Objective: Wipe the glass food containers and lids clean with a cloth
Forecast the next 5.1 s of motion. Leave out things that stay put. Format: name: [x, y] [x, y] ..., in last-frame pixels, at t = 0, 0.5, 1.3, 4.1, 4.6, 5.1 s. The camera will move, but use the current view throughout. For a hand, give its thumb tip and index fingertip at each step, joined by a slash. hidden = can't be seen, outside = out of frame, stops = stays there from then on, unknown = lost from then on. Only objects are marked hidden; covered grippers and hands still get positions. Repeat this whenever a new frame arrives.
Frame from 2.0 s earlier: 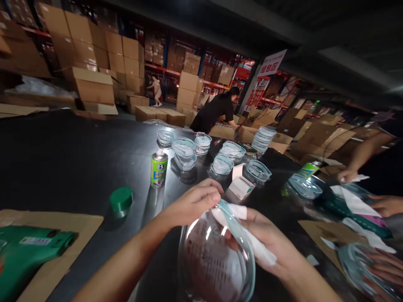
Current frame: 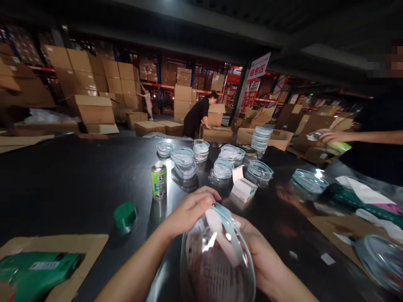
oval glass container with blue-rimmed lid: [219, 258] [219, 259] [215, 257] hidden [213, 199] [209, 207]
white wiping cloth: [225, 235] [225, 236] [225, 237] hidden hidden [215, 193]

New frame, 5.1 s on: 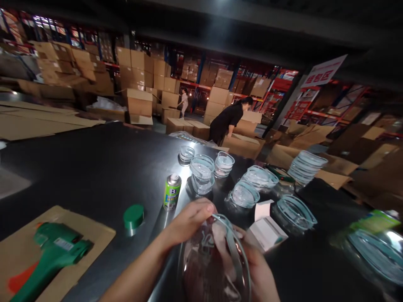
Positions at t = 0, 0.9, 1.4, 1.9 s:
left hand: [215, 204]/[221, 219] [215, 205]/[218, 222] [211, 207]/[216, 226] [210, 209]/[214, 222]

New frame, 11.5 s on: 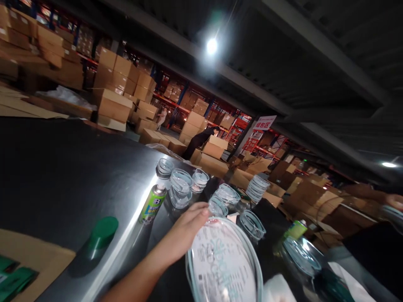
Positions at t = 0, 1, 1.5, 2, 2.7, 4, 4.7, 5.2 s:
oval glass container with blue-rimmed lid: [224, 264] [192, 289] [182, 296] stops
white wiping cloth: hidden outside outside outside outside outside outside [238, 284]
green spray can: [153, 203] [153, 203] [153, 203] [153, 203] [153, 203] [153, 203] [153, 203] [155, 214]

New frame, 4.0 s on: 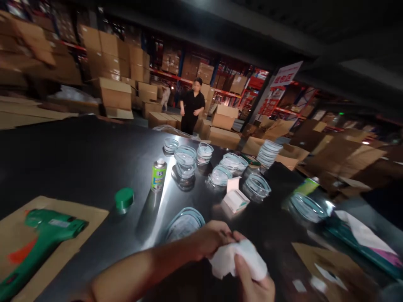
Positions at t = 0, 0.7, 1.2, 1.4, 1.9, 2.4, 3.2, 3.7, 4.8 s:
oval glass container with blue-rimmed lid: [184, 228] [184, 228] [184, 228] [184, 228] [184, 228] [184, 228] [184, 228] [184, 228] [197, 221]
white wiping cloth: [238, 259] [233, 237] [231, 225] [204, 200] [186, 192] [185, 196] [193, 197] [232, 214] [229, 230]
green spray can: [159, 174] [159, 174] [158, 182] [161, 185] [150, 183] [150, 183] [165, 182] [157, 172] [155, 168]
left hand: [237, 243]/[232, 243] [171, 170]/[157, 161] [164, 170]/[162, 152] [171, 184]/[181, 165] [171, 192]/[187, 182] [173, 193]/[185, 187] [171, 182]/[184, 165] [167, 164]/[153, 147] [199, 189]/[200, 192]

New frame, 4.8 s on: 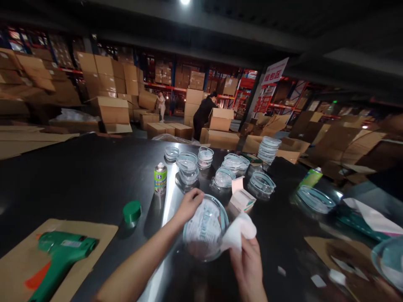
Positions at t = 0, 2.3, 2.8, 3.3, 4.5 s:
oval glass container with blue-rimmed lid: [205, 227] [202, 216] [210, 217] [208, 214] [206, 236]
white wiping cloth: [239, 232] hidden [242, 201] [246, 196] [222, 208]
left hand: [204, 195]/[205, 198] [197, 183]/[202, 197] [199, 181]/[202, 194] [199, 183]/[203, 199] [207, 193]/[208, 205]

